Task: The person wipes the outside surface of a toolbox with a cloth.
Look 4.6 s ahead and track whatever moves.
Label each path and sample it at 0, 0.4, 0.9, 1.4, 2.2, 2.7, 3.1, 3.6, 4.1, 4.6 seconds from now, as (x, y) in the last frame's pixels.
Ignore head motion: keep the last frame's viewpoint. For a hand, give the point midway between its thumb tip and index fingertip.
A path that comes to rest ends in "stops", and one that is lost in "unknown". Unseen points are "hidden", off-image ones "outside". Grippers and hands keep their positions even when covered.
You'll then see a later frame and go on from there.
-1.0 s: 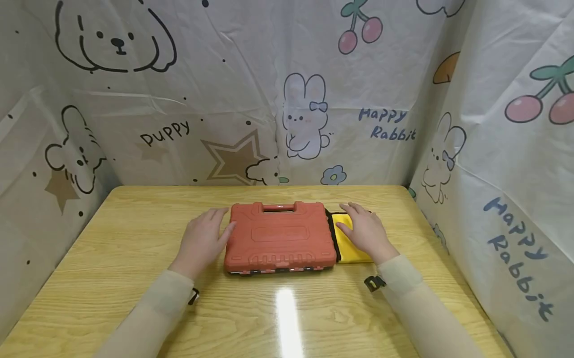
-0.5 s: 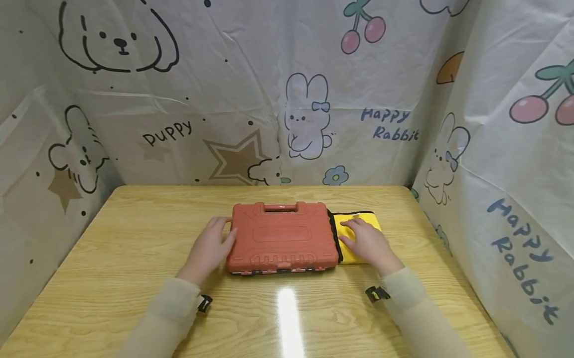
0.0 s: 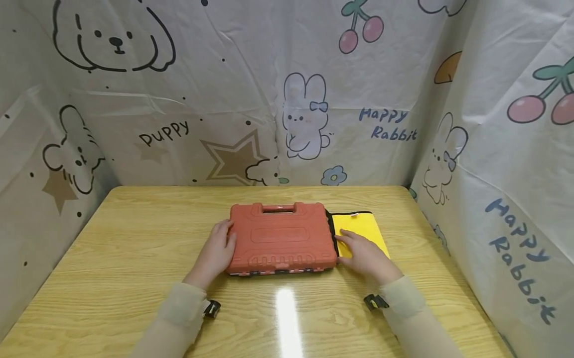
yellow cloth with black trim: (358, 236) (358, 236) (358, 235) (358, 235) (357, 232) (355, 225) (353, 224) (360, 224) (337, 212) (304, 198)
right hand: (328, 244) (329, 248) (330, 245) (336, 241) (336, 238) (345, 225) (350, 222) (355, 212) (332, 197) (291, 191)

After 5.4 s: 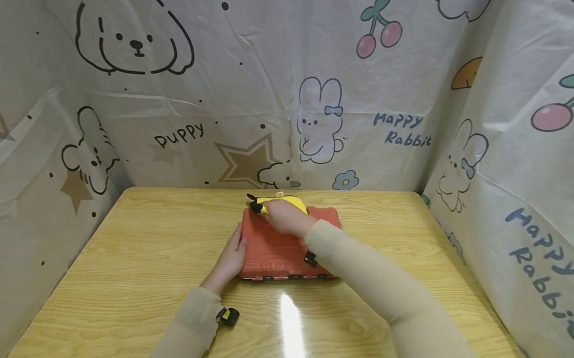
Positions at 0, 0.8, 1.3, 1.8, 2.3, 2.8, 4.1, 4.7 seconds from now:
yellow cloth with black trim: (282, 208) (275, 213) (274, 219) (274, 227) (277, 239) (278, 251) (279, 243) (281, 227)
right hand: (258, 214) (247, 218) (247, 229) (248, 241) (252, 256) (254, 271) (256, 257) (257, 238)

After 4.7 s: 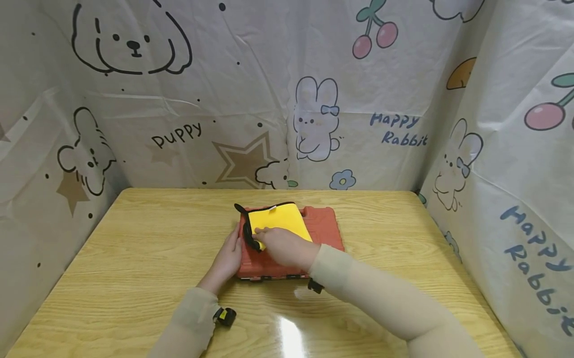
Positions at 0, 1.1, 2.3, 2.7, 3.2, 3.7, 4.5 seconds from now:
yellow cloth with black trim: (278, 227) (282, 212) (285, 218) (287, 229) (289, 247) (291, 257) (292, 250)
right hand: (255, 238) (259, 217) (261, 228) (264, 244) (268, 262) (271, 274) (271, 265)

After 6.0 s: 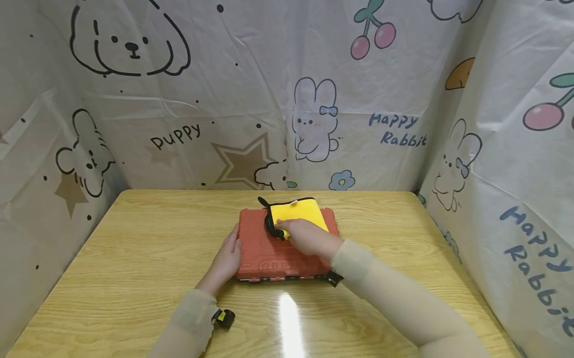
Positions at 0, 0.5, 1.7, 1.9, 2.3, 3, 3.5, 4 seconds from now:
yellow cloth with black trim: (297, 219) (299, 213) (304, 226) (304, 234) (306, 247) (309, 260) (314, 260) (314, 249)
right hand: (276, 230) (277, 223) (282, 238) (283, 249) (286, 260) (292, 276) (293, 271) (291, 259)

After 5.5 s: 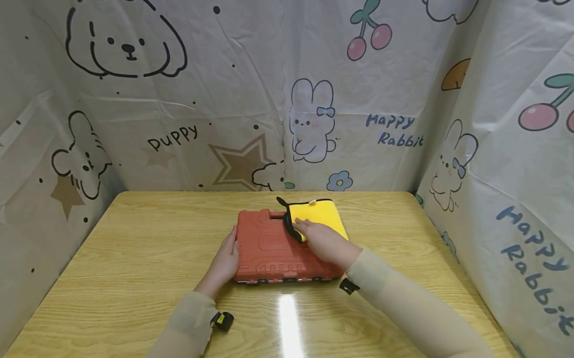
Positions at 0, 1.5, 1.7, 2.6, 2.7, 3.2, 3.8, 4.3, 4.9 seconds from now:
yellow cloth with black trim: (317, 222) (321, 257) (322, 262) (324, 257) (325, 253) (326, 235) (327, 222) (329, 215) (330, 212)
right hand: (291, 228) (300, 267) (302, 273) (303, 266) (303, 263) (303, 245) (304, 228) (307, 218) (311, 213)

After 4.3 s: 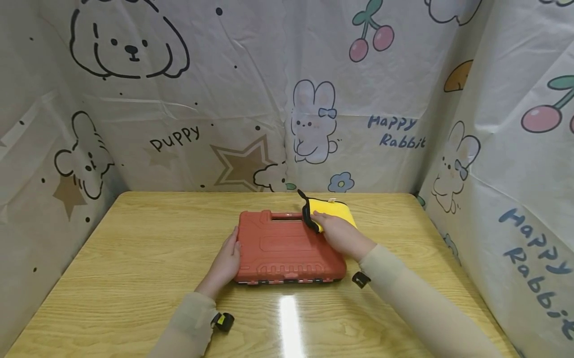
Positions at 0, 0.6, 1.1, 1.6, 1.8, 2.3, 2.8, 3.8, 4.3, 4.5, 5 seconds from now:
yellow cloth with black trim: (330, 216) (332, 213) (334, 219) (338, 232) (340, 241) (344, 257) (346, 265) (344, 269) (339, 268) (338, 267) (338, 251)
right hand: (308, 220) (312, 215) (313, 222) (316, 240) (319, 250) (325, 264) (328, 273) (325, 274) (319, 275) (319, 276) (327, 248)

